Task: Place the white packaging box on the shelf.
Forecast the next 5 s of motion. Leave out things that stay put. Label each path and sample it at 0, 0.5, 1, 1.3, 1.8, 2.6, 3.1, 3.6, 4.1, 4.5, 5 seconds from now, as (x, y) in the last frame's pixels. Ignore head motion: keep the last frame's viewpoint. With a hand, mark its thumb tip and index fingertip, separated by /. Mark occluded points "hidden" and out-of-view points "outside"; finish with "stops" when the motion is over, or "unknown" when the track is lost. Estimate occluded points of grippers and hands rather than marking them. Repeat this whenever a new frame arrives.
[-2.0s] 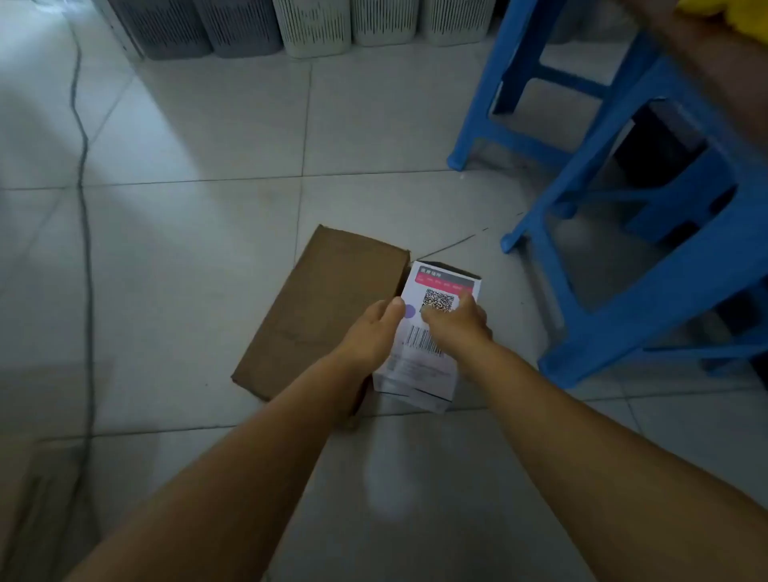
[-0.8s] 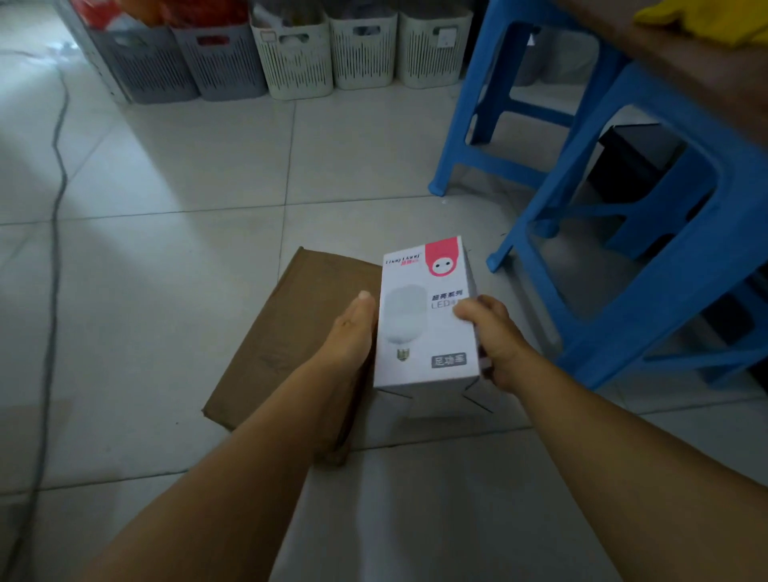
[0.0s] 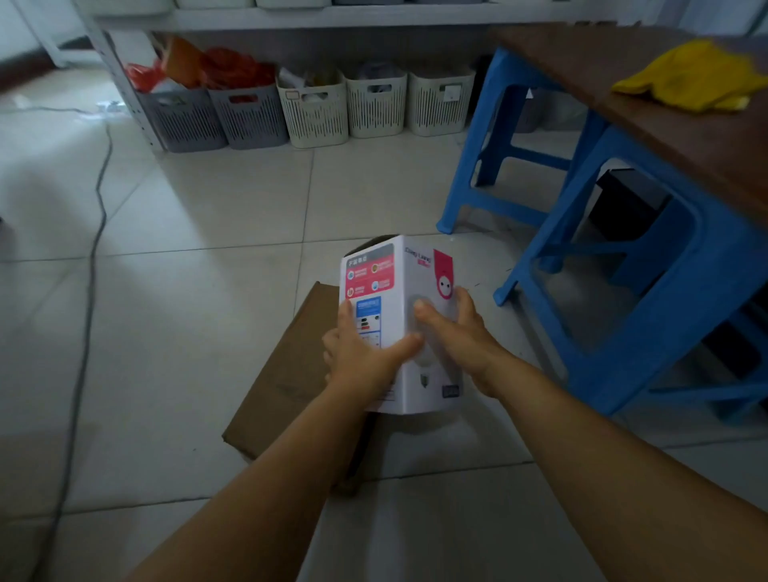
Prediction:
white LED bulb packaging box: (400, 326) (423, 321) (423, 317) (405, 328) (427, 324) (390, 281) (391, 250) (401, 264) outside hidden hidden
left hand: (422, 336)/(351, 299) (392, 312)/(383, 302) (378, 306)/(398, 325) (386, 320)/(385, 305) (381, 301)/(383, 294) (368, 266)/(343, 253) (357, 227)/(343, 223) (357, 221)/(382, 238) outside unknown
right hand: (415, 305)/(451, 282) (438, 307)/(470, 292) (474, 305)/(443, 316) (455, 320)/(441, 323) (448, 314)/(438, 334) (426, 258)/(390, 254) (427, 229)/(393, 217) (446, 225)/(405, 234) outside unknown

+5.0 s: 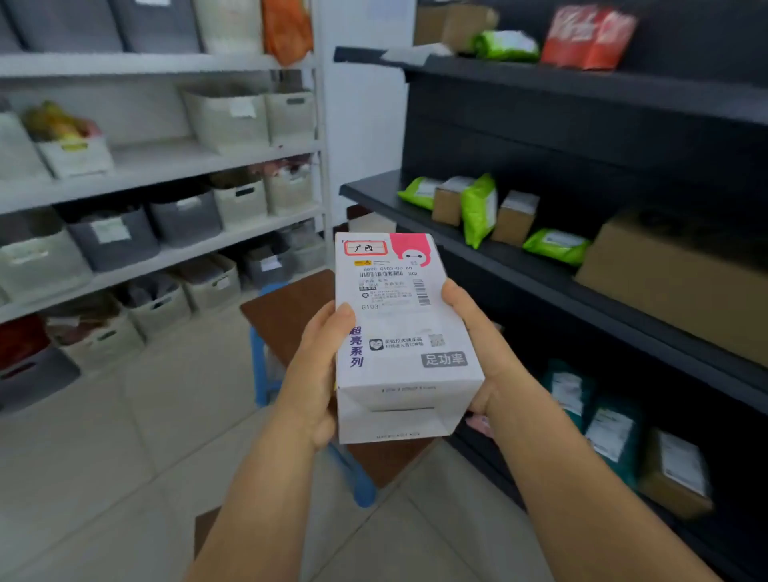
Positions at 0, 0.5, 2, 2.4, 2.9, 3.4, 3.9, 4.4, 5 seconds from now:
white LED bulb packaging box: (402, 332) (589, 306) hidden hidden hidden hidden hidden hidden hidden
left hand: (360, 312)/(369, 303) (530, 258)/(526, 253) unknown
right hand: (436, 291)/(403, 306) (642, 250)/(580, 262) unknown

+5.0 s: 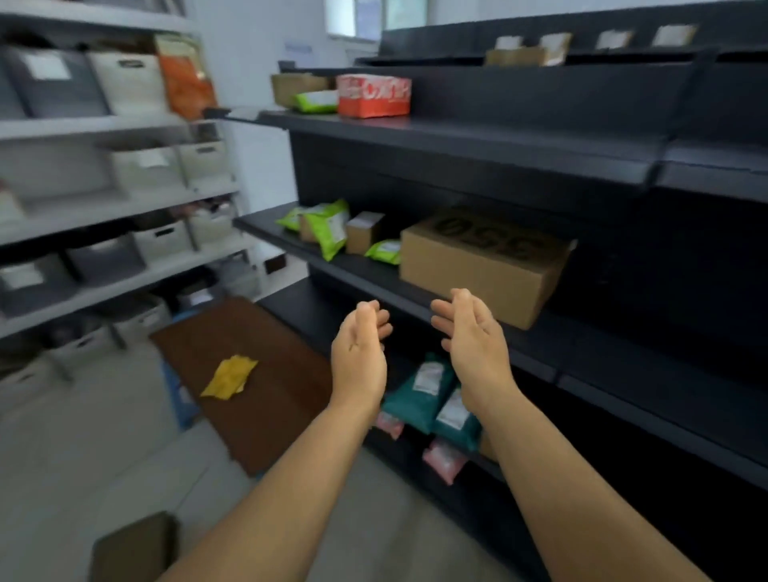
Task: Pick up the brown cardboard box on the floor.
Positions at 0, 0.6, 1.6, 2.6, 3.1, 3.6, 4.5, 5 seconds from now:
brown taped cardboard box: (132, 552) (132, 552) (132, 552) outside outside (125, 581) outside outside
left hand: (362, 305)/(381, 300) (21, 456)/(42, 445) outside outside outside outside outside outside
right hand: (459, 293)/(440, 295) (130, 388)/(114, 400) (95, 577)/outside outside/(141, 574) outside/(137, 545) outside/(160, 533) outside/(85, 562) outside

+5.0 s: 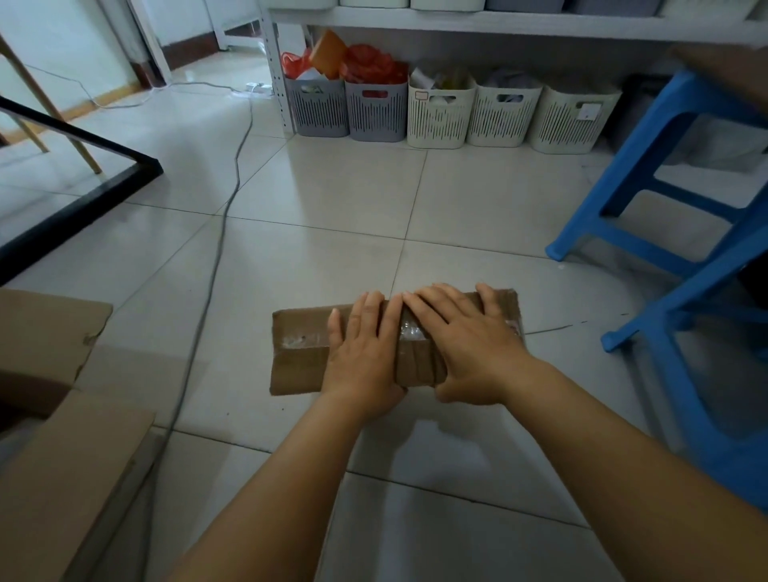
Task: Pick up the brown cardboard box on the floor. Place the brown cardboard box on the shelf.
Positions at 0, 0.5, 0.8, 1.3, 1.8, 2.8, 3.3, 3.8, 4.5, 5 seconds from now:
brown taped cardboard box: (396, 344) (384, 321) (402, 336) (423, 280) (429, 245) (417, 269) (372, 256) hidden hidden hidden
left hand: (418, 371)/(396, 285) (351, 298)/(311, 300) (341, 310)/(337, 326) (361, 311)/(358, 313) (363, 307)/(351, 287) (357, 303)/(358, 305) (274, 257)/(319, 296) unknown
right hand: (427, 379)/(405, 284) (421, 332)/(479, 274) (455, 325)/(445, 332) (479, 313)/(459, 308) (489, 288)/(464, 283) (474, 282)/(448, 294) (455, 221)/(412, 268) unknown

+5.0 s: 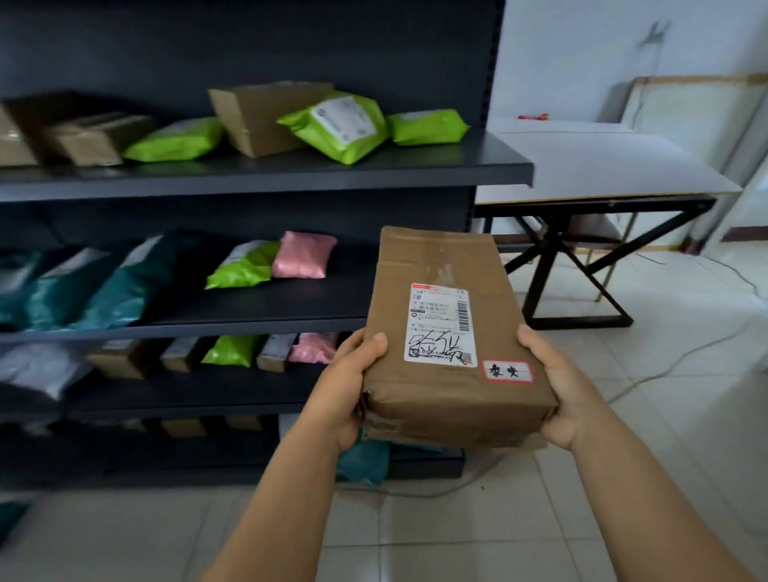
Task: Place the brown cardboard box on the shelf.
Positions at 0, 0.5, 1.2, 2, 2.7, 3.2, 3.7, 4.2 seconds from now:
brown taped cardboard box: (450, 336) (154, 376) outside outside outside outside outside outside
left hand: (385, 341)/(388, 334) (46, 409)/(79, 395) outside outside outside outside outside outside
right hand: (512, 328)/(486, 338) (226, 343)/(197, 379) (5, 312)/outside outside outside outside outside outside

